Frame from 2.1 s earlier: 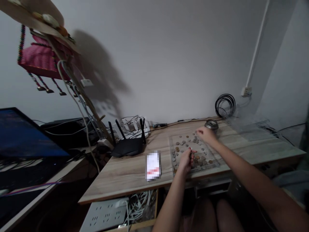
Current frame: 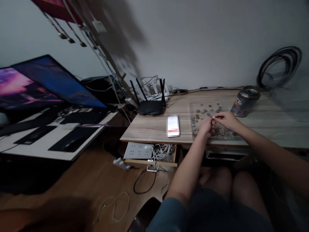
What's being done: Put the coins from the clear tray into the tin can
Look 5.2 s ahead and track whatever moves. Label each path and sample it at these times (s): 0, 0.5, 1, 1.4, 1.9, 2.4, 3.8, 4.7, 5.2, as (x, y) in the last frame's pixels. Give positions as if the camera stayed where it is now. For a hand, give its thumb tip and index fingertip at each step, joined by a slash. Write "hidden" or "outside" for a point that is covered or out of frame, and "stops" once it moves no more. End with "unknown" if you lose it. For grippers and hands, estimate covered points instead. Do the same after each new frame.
small coin: (213, 117) (258, 88) (248, 88) hidden hidden hidden hidden hidden hidden
small coin: hidden hidden hidden (212, 117) (249, 88) (245, 87) hidden hidden hidden
left hand: (213, 115)/(215, 120) (213, 121)/(215, 118) (214, 117)/(218, 119) (213, 116)/(215, 120) (210, 121)/(210, 119) (211, 123)/(211, 118) (213, 120)/(215, 120) (215, 124)/(216, 120) (214, 117)/(215, 120)
right hand: (213, 120)/(210, 121) (259, 87)/(263, 87) (247, 85)/(253, 85) (212, 120)/(208, 120) (251, 88)/(251, 87) (245, 85)/(249, 85) unknown

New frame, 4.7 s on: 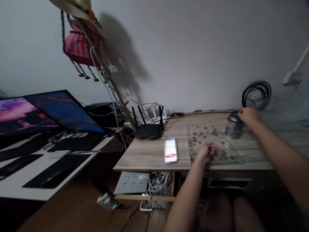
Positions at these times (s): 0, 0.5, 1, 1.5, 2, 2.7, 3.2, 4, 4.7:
small coin: hidden hidden (212, 138) (237, 113) hidden hidden hidden hidden hidden
small coin: hidden hidden hidden hidden (206, 139) (238, 113) hidden hidden hidden
small coin: hidden hidden hidden hidden hidden hidden (206, 140) (238, 114) hidden
left hand: (213, 147)/(213, 143) (212, 140)/(213, 143) (209, 142)/(212, 142) (210, 143)/(210, 142) (207, 137)/(209, 143) (210, 143)/(209, 141) (209, 139)/(209, 142) (209, 145)/(206, 140) (201, 140)/(207, 141)
right hand: (239, 113)/(241, 113) (222, 120)/(221, 120) (215, 136)/(214, 137) (237, 115)/(238, 115) (206, 140)/(207, 145) (239, 115)/(238, 114) (208, 141)/(207, 142) (238, 114)/(239, 115) (205, 148)/(204, 147)

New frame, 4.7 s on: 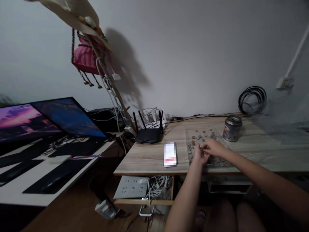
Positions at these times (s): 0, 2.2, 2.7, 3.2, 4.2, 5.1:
left hand: (199, 144)/(205, 144) (206, 143)/(210, 142) (211, 146)/(214, 146) (209, 162)/(209, 155) (201, 163)/(205, 164) (195, 154)/(195, 151)

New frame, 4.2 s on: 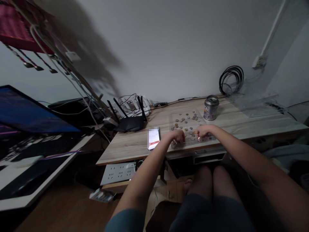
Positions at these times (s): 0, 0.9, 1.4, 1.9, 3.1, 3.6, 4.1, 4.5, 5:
handful of coins: (178, 138) (179, 140) (176, 144) (175, 143) (175, 139) (182, 132) stops
small coin: hidden hidden hidden hidden hidden (190, 125) (211, 96) hidden hidden
left hand: (182, 143)/(185, 143) (175, 135)/(174, 133) (175, 139)/(174, 137) (171, 139)/(171, 137) (175, 136)/(176, 131) (185, 129)/(184, 124) stops

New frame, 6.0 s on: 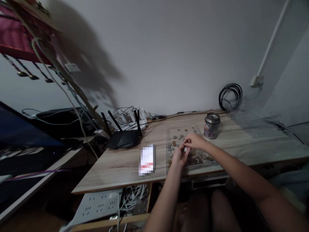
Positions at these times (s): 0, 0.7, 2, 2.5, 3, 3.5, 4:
handful of coins: (185, 150) (180, 149) (181, 150) (181, 151) (179, 152) (182, 150) (181, 150)
small coin: (184, 144) (211, 114) hidden hidden hidden hidden hidden
small coin: hidden hidden hidden hidden (177, 149) (186, 132) (209, 115)
left hand: (184, 146)/(184, 142) (180, 146)/(182, 140) (181, 145)/(183, 143) (180, 145)/(183, 142) (174, 144)/(180, 143) (181, 145)/(183, 143) (182, 146)/(184, 142)
right hand: (185, 147)/(183, 146) (212, 115)/(210, 115) (203, 116)/(202, 116) (205, 114)/(205, 115) (181, 150)/(178, 152) (189, 132)/(187, 133) (210, 116)/(211, 116)

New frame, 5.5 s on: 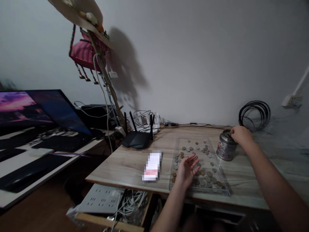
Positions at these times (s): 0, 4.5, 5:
right hand: (234, 134)/(231, 134) (191, 122)/(194, 123) (189, 137)/(190, 137)

